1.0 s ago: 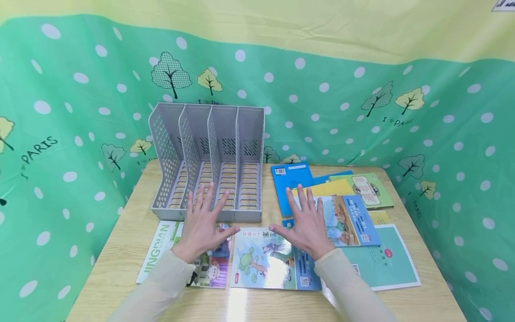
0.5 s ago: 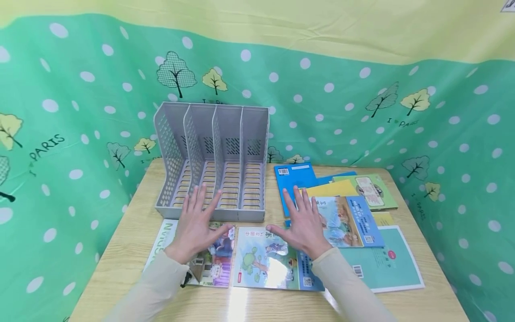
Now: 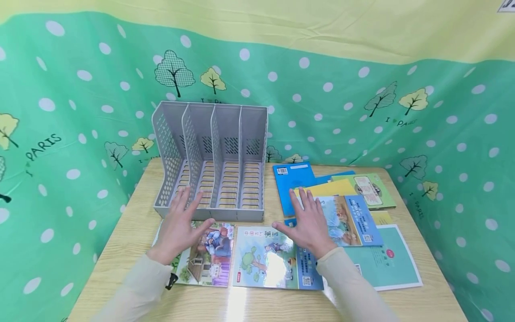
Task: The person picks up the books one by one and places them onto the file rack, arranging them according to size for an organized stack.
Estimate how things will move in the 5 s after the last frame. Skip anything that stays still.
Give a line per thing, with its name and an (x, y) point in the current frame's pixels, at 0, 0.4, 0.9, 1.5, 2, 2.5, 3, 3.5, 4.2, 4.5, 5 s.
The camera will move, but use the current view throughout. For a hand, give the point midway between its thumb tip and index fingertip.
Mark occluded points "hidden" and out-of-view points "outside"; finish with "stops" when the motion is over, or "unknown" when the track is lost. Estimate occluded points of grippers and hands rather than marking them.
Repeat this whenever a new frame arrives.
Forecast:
left hand: (203, 207) (188, 204) (170, 200) (157, 194) (154, 196) stops
right hand: (280, 208) (295, 208) (308, 219) (314, 235) (314, 238) (315, 235) (317, 233) (324, 236) (327, 234) (328, 233) (331, 226)

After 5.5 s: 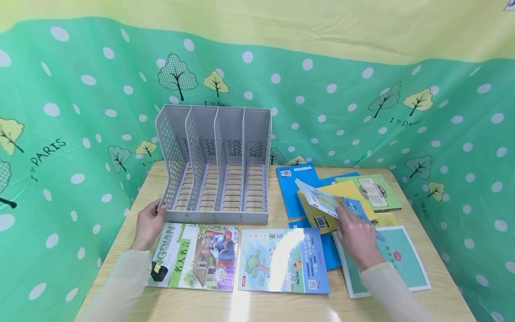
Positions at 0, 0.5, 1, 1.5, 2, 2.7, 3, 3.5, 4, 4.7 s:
blue picture book with a brown bird on the cover: (336, 209) (327, 198) (318, 190) (308, 185) (299, 186) (289, 190) (286, 191) (285, 194) stops
right hand: (334, 214) (335, 203) (330, 200) (322, 200) (315, 202) (304, 203) (301, 207) (295, 211) (289, 214) (282, 217)

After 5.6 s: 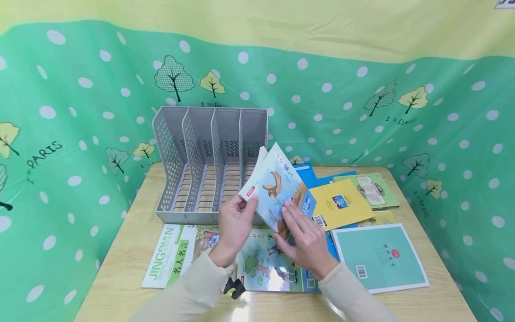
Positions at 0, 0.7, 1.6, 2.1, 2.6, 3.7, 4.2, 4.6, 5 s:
blue picture book with a brown bird on the cover: (278, 191) (240, 187) (191, 177) (162, 173) (140, 169) (135, 164) (144, 161) (153, 158) (157, 156)
left hand: (255, 196) (211, 184) (153, 173) (121, 171) (97, 167) (93, 159) (108, 158) (118, 151) (126, 148)
right hand: (275, 223) (286, 226) (290, 240) (292, 249) (290, 260) unknown

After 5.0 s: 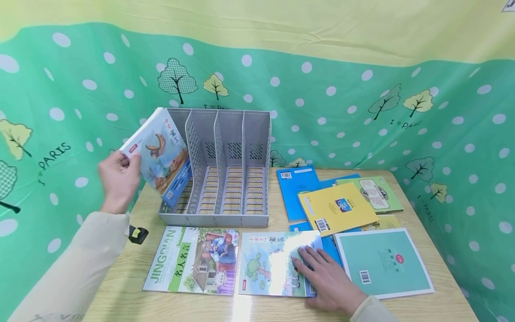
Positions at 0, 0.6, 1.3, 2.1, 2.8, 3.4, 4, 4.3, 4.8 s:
blue picture book with a brown bird on the cover: (160, 158) (163, 159) (167, 158) (169, 155) (172, 156) (171, 158) stops
left hand: (129, 151) (135, 153) (144, 153) (147, 155) (150, 159) (151, 160) (151, 158) (152, 160) (156, 160)
right hand: (294, 285) (295, 285) (296, 285) (297, 285) (297, 281) (297, 281) (302, 277) (302, 275) (302, 268)

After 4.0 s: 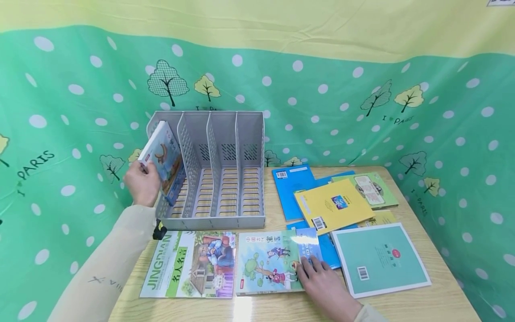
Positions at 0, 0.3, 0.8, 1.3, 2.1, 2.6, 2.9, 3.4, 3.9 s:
blue picture book with a brown bird on the cover: (165, 161) (165, 162) (168, 162) (172, 165) stops
blue picture book with a tree and children on the cover: (281, 260) (281, 259) (281, 256) (281, 253) (282, 248) (278, 245) (276, 244) (273, 236) (271, 224)
left hand: (144, 161) (144, 164) (148, 164) (155, 164) (158, 169) (158, 169) (160, 172) (155, 173) (168, 181)
right hand: (300, 276) (300, 274) (299, 267) (303, 259) (307, 253) (304, 253) (303, 251) (304, 245) (306, 235)

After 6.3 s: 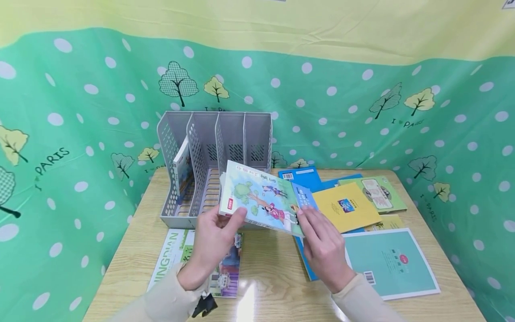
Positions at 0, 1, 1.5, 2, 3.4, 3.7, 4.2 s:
blue picture book with a tree and children on the cover: (268, 200) (261, 198) (259, 197) (254, 193) (203, 174) (194, 171) (183, 170)
left hand: (242, 210) (232, 202) (235, 201) (229, 198) (170, 173) (163, 169) (152, 167)
right hand: (299, 222) (280, 229) (276, 229) (272, 232) (256, 255) (252, 257) (242, 267)

